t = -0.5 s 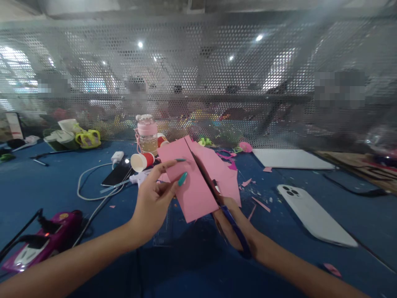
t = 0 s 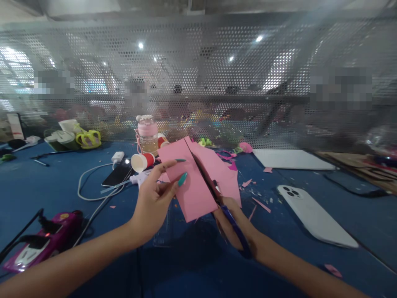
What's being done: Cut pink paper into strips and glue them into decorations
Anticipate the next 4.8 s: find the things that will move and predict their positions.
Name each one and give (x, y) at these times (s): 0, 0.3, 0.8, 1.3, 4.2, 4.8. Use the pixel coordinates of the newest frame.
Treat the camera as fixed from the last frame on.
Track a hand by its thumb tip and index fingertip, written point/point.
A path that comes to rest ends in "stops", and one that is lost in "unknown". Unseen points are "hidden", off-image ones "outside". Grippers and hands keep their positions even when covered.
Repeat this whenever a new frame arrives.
blue-handled scissors: (222, 207) (221, 203) (246, 196) (235, 194) (225, 204) (224, 204)
rectangular pink paper piece: (187, 180) (175, 169) (176, 167) (186, 177) (199, 198) (199, 198)
left hand: (187, 180)/(178, 163) (175, 168)/(166, 150) (174, 168)/(168, 151) (183, 176)/(175, 158) (195, 191)/(183, 171) (195, 191)/(183, 171)
right hand: (201, 204)/(203, 206) (197, 198)/(208, 215) (223, 192)/(243, 211) (212, 192)/(229, 208) (206, 210)/(205, 205) (203, 204)/(199, 203)

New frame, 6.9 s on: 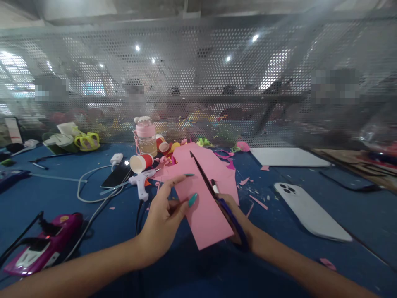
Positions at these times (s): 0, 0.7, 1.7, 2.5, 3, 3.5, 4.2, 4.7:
blue-handled scissors: (221, 203) (243, 183) (252, 196) stops
rectangular pink paper piece: (199, 204) (165, 148) (192, 158) stops
narrow pink paper strip: hidden (183, 166) (210, 179) (197, 181) (196, 181) (190, 184) (186, 184) (192, 211)
left hand: (194, 197)/(184, 177) (176, 152)/(173, 138) (203, 186)/(213, 185) (185, 167)/(194, 164) (180, 167)/(190, 168) (184, 165)/(180, 167) (178, 164)/(181, 164) (188, 185)/(194, 173)
right hand: (199, 199)/(200, 207) (240, 184)/(243, 185) (220, 167)/(207, 177) (202, 191)/(199, 199) (202, 193)/(200, 198) (198, 194)/(204, 202) (192, 208)/(202, 210) (198, 198)/(207, 212)

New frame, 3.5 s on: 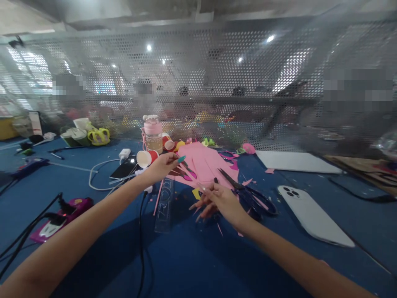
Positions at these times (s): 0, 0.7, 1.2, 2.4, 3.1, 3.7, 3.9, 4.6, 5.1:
narrow pink paper strip: (191, 178) (188, 178) (192, 202) (206, 201) (202, 208) (175, 210) (209, 185) (215, 193) (207, 198)
left hand: (186, 160)/(183, 161) (182, 159)/(184, 160) (189, 179)/(196, 168) (206, 213)/(197, 224) (208, 197)/(205, 206) (188, 178)/(190, 182) (204, 190)/(203, 192) (203, 209)/(207, 191) (213, 220)/(209, 233)
right hand: (198, 187)/(204, 195) (191, 198)/(201, 202) (198, 190)/(205, 204) (205, 186)/(203, 192) (203, 197)/(206, 212) (213, 190)/(215, 203) (227, 175)/(234, 193) (229, 165)/(232, 180) (206, 169)/(208, 177)

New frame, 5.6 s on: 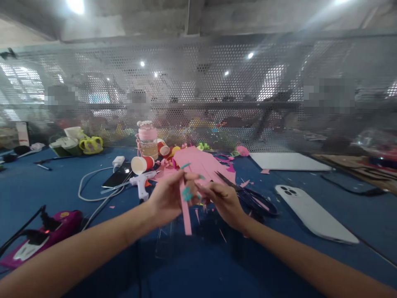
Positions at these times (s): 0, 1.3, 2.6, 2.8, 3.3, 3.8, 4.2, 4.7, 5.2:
narrow pink paper strip: (185, 209) (198, 191) (193, 228) (179, 215) (196, 188) (199, 195) (195, 197) (196, 191) (201, 194)
clear plastic ruler: (165, 235) (165, 235) (165, 235) (174, 244) (173, 248) stops
left hand: (186, 170)/(192, 181) (198, 204)/(198, 209) (207, 197)/(221, 239) (191, 177)/(199, 198) (173, 170)/(187, 172) (193, 200)/(201, 199) (186, 190)/(193, 190) (192, 192)/(195, 194) (198, 205)/(199, 212)
right hand: (201, 188)/(204, 202) (201, 185)/(205, 199) (201, 199)/(195, 203) (204, 196)/(205, 204) (195, 198)/(198, 204) (192, 196)/(198, 206) (187, 208)/(189, 215) (196, 193)/(195, 200) (199, 188)/(194, 189)

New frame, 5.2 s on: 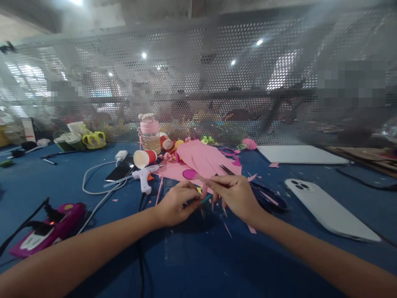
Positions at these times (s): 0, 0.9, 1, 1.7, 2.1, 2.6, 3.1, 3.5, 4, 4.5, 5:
narrow pink paper strip: (204, 187) (198, 186) (198, 186) (205, 187) (202, 183) (204, 186) (201, 179) (212, 191) (207, 193) (202, 195) (201, 194)
left hand: (201, 199)/(202, 205) (196, 178)/(190, 187) (196, 179)/(192, 184) (198, 190)/(201, 190) (195, 189)/(195, 202) (203, 193)/(199, 208) (184, 171)/(189, 183) (210, 211)/(210, 187) (211, 215)/(218, 200) (204, 195)/(205, 189) (204, 191)/(205, 187)
right hand: (202, 181)/(197, 182) (203, 194)/(203, 199) (200, 193)/(204, 200) (206, 179)/(208, 194) (203, 184)/(198, 197) (207, 201)/(199, 190) (201, 189)/(202, 199) (205, 190)/(207, 202) (204, 208)/(200, 215) (206, 196)/(209, 216) (201, 204)/(200, 210)

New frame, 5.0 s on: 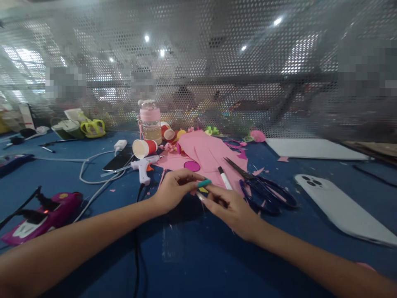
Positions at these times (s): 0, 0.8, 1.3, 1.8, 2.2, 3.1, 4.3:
narrow pink paper strip: (202, 187) (205, 188) (202, 195) (203, 200) (204, 196) (201, 188) hidden
white marker with black cap: (225, 179) (211, 177) (208, 179) stops
left hand: (206, 184)/(207, 180) (191, 190)/(214, 182) (198, 189)/(211, 187) (207, 194)/(207, 191) (207, 193)/(204, 192) (208, 187)/(202, 186) (201, 187)/(205, 188)
right hand: (201, 197)/(200, 204) (226, 173)/(210, 195) (223, 172)/(209, 199) (217, 177)/(209, 203) (221, 180)/(199, 200) (205, 213)/(191, 192) (194, 225)/(196, 195)

